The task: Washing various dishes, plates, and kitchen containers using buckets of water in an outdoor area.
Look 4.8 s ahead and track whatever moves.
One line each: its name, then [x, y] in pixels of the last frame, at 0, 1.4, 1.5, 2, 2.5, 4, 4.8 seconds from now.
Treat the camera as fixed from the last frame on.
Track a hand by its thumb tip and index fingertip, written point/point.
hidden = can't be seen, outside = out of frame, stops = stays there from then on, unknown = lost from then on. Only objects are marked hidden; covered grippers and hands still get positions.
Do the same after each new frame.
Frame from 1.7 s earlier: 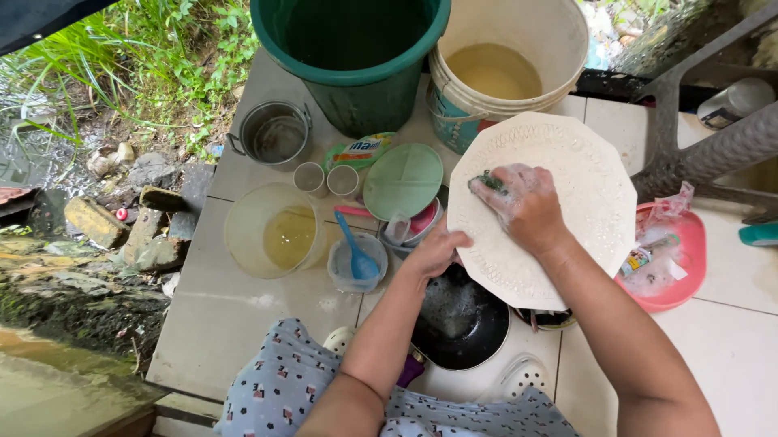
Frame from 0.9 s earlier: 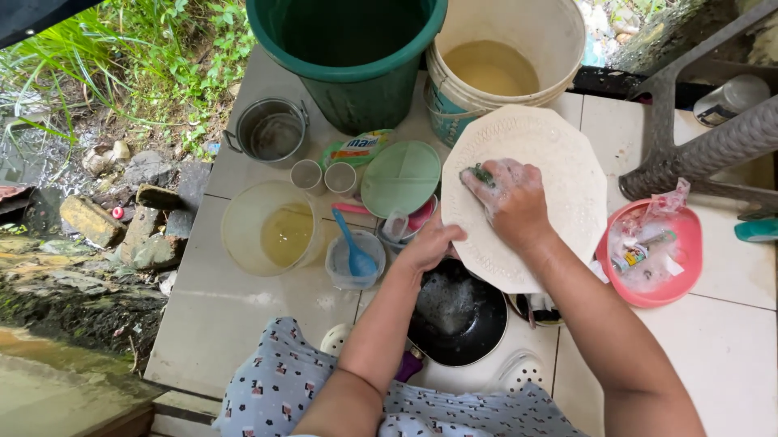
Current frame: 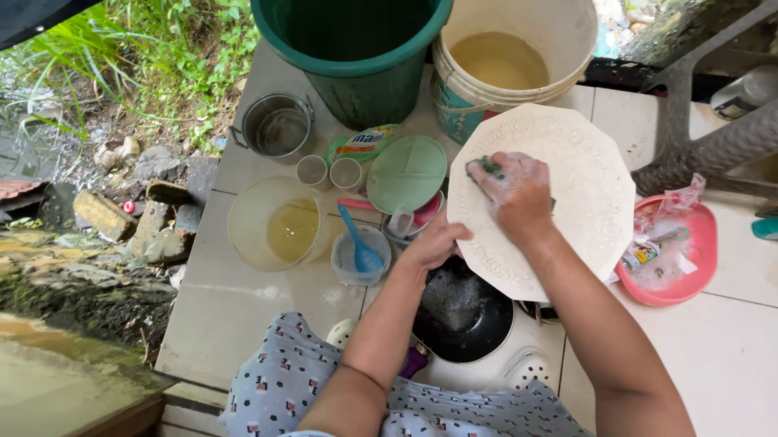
green scouring pad: [490, 168] [500, 166] [500, 167] [504, 167] [477, 208] [488, 205] [490, 201]
right hand: [488, 183]/[474, 167] [499, 183]/[485, 166] [500, 183]/[485, 166] [499, 181]/[486, 165] [476, 224]/[459, 210] [487, 221]/[473, 203] [488, 218]/[475, 200]

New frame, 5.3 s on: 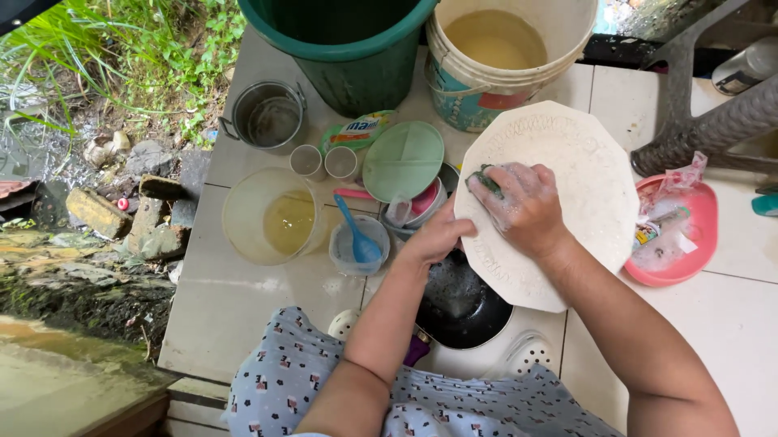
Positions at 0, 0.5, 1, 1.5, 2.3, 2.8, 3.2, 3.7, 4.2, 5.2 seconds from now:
white polygonal embossed plate: [546, 205] [541, 206] [543, 206] [516, 172] [522, 204] [537, 197] [537, 202] [539, 201] [535, 205] [542, 214]
green scouring pad: [489, 182] [497, 182] [496, 181] [619, 170] [629, 176] [586, 155] [583, 159] [584, 157] [576, 170] [567, 170]
left hand: [473, 229]/[478, 183] [469, 228]/[472, 177] [474, 230]/[480, 183] [441, 211]/[440, 165] [434, 222]/[448, 195] [462, 221]/[466, 181] [463, 223]/[468, 183] [467, 224]/[469, 182] [469, 225]/[473, 182] [476, 228]/[480, 183]
right hand: [489, 202]/[474, 182] [498, 199]/[482, 181] [494, 197]/[480, 180] [629, 162]/[637, 142] [618, 157]/[629, 140] [577, 164]/[568, 150] [564, 173]/[556, 164] [570, 171]/[558, 160] [560, 185]/[547, 176] [559, 184]/[544, 169]

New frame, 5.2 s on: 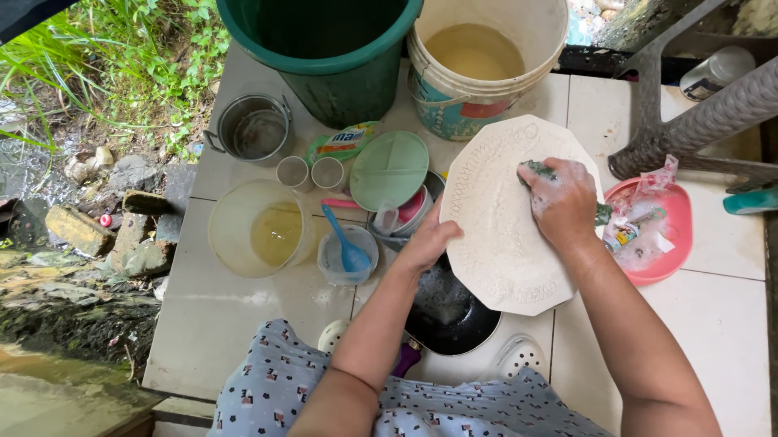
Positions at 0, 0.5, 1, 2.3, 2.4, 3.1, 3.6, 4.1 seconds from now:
right hand: [536, 185]/[521, 171] [541, 194]/[527, 181] [544, 193]/[533, 181] [539, 189]/[525, 173] stops

